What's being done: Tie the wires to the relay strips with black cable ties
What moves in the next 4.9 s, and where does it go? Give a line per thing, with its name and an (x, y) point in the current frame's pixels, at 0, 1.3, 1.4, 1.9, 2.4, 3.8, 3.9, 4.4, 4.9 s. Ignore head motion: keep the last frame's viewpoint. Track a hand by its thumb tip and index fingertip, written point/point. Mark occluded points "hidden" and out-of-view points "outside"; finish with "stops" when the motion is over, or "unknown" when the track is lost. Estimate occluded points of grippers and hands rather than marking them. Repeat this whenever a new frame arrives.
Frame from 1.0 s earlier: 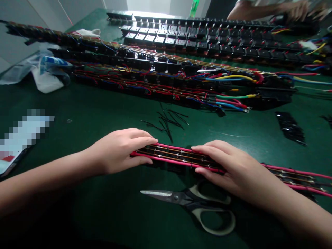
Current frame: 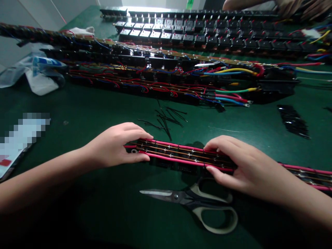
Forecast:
black relay strip with looped red wires: (228, 163) (230, 164) (229, 163) (255, 168) (255, 168) (234, 163) (234, 163) (230, 162) (230, 162)
black cable tie: (149, 122) (150, 120) (148, 116) (184, 128) (189, 133) (189, 142) (188, 143) (181, 150) (181, 152)
left hand: (149, 155)/(152, 140) (139, 116)/(138, 118) (137, 115)/(136, 117) (168, 133)/(164, 138) (172, 148)/(171, 150) (170, 157)/(178, 154) (170, 157)/(180, 153) (172, 162)/(181, 165) (176, 165)/(180, 167)
right hand: (209, 164)/(205, 154) (207, 164)/(205, 155) (208, 164)/(205, 155) (196, 130)/(199, 124) (199, 127)/(201, 124) (190, 133)/(201, 136) (188, 136)/(197, 138) (183, 144)/(188, 148) (184, 145)/(187, 148)

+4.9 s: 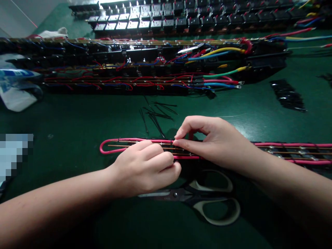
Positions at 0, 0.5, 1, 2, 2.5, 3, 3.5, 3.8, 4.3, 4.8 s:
left hand: (171, 162)/(175, 163) (173, 162)/(172, 163) (173, 154)/(171, 159) (175, 152)/(168, 158) (176, 152)/(167, 157) (174, 150)/(167, 153) (171, 150)/(168, 153) (171, 149)/(170, 151) (172, 150)/(172, 153) (169, 154)/(175, 157)
right hand: (175, 140)/(178, 143) (176, 143)/(176, 146) (174, 148)/(176, 148) (175, 150)/(178, 149) (179, 150)/(176, 151) (176, 149)/(178, 150) (178, 147)/(181, 152) (178, 145)/(183, 149) (178, 145)/(185, 148) (173, 140)/(176, 143)

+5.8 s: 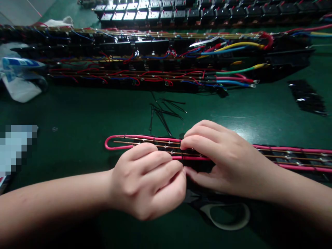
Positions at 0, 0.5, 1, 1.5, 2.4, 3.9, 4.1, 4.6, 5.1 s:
left hand: (182, 174)/(184, 172) (179, 186)/(187, 178) (182, 196)/(187, 179) (182, 200)/(185, 183) (183, 194)/(186, 180) (185, 204)/(187, 186) (181, 201)/(186, 185) (178, 188)/(183, 176) (177, 192)/(183, 181)
right hand: (185, 160)/(184, 153) (184, 158)/(183, 154) (184, 157)/(180, 157) (184, 154)/(185, 158) (186, 160)/(186, 158) (183, 154)/(184, 155) (185, 154)/(185, 155) stops

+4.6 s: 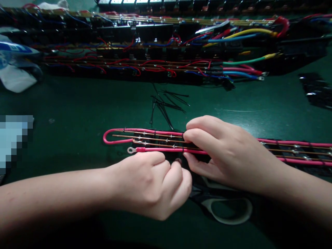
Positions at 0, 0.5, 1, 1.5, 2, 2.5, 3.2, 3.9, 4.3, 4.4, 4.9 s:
black relay strip with looped red wires: (239, 149) (239, 147) (240, 147) (243, 146) (245, 147) (246, 147) (246, 146) (258, 151) stops
black cable tie: (182, 155) (182, 156) (184, 157) (182, 158) (183, 159) (198, 166) stops
black cable tie: (153, 111) (153, 111) (153, 111) (153, 111) (153, 111) (153, 111) (151, 102) (163, 116) (169, 122) (169, 120) (187, 122)
left hand: (179, 182)/(185, 170) (179, 186)/(185, 175) (184, 181)/(183, 176) (184, 185)/(183, 176) (179, 167)/(177, 170) (148, 119)/(156, 121) (148, 108)/(146, 110) (167, 111)/(160, 113) (171, 120)/(166, 119) (170, 124)/(167, 116) (158, 160)/(170, 135)
right hand: (187, 147)/(187, 146) (189, 147)/(185, 148) (190, 146)/(185, 148) (188, 151)/(185, 151) (194, 149)/(187, 157) (195, 149)/(190, 159) (203, 151)/(197, 161) (198, 133)/(193, 140) (165, 128)/(169, 121) (168, 125)/(169, 116) (179, 110)/(180, 105)

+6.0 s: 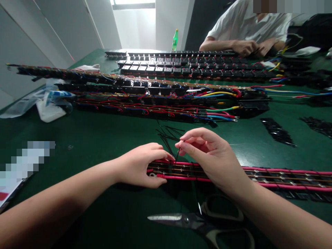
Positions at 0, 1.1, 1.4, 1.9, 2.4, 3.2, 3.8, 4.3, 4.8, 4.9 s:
black relay strip with looped red wires: (237, 178) (230, 174) (228, 174) (228, 174) (228, 174) (227, 173) stops
black cable tie: (177, 154) (172, 161) (170, 164) (170, 165) (171, 166) stops
left hand: (163, 180)/(173, 162) (166, 176)/(172, 166) (166, 179)/(170, 184) (171, 179)/(164, 180) (173, 173)/(170, 174) (173, 177)/(170, 175) (173, 175)/(168, 174) stops
right hand: (177, 144)/(181, 141) (172, 158)/(172, 162) (169, 159)/(171, 162) (170, 158)/(171, 161) (171, 162)/(173, 162) (174, 166)/(189, 166) (175, 166)/(192, 170) (176, 166)/(191, 172) (174, 166)/(192, 169) (175, 166)/(192, 169)

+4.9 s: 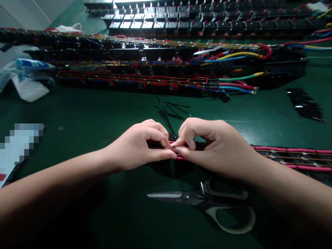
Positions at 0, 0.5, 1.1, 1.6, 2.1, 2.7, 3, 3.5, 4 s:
left hand: (173, 155)/(170, 153) (174, 155)/(167, 154) (174, 154)/(168, 155) (174, 154)/(167, 155) (173, 148)/(167, 153) (173, 145)/(166, 150) (172, 144)/(166, 149) (172, 149)/(169, 148) (173, 153)/(168, 151)
right hand: (177, 147)/(198, 151) (179, 145)/(195, 157) (179, 144)/(197, 161) (181, 144)/(198, 159) (179, 145)/(195, 163) (171, 155)/(184, 164) (172, 154)/(187, 167) stops

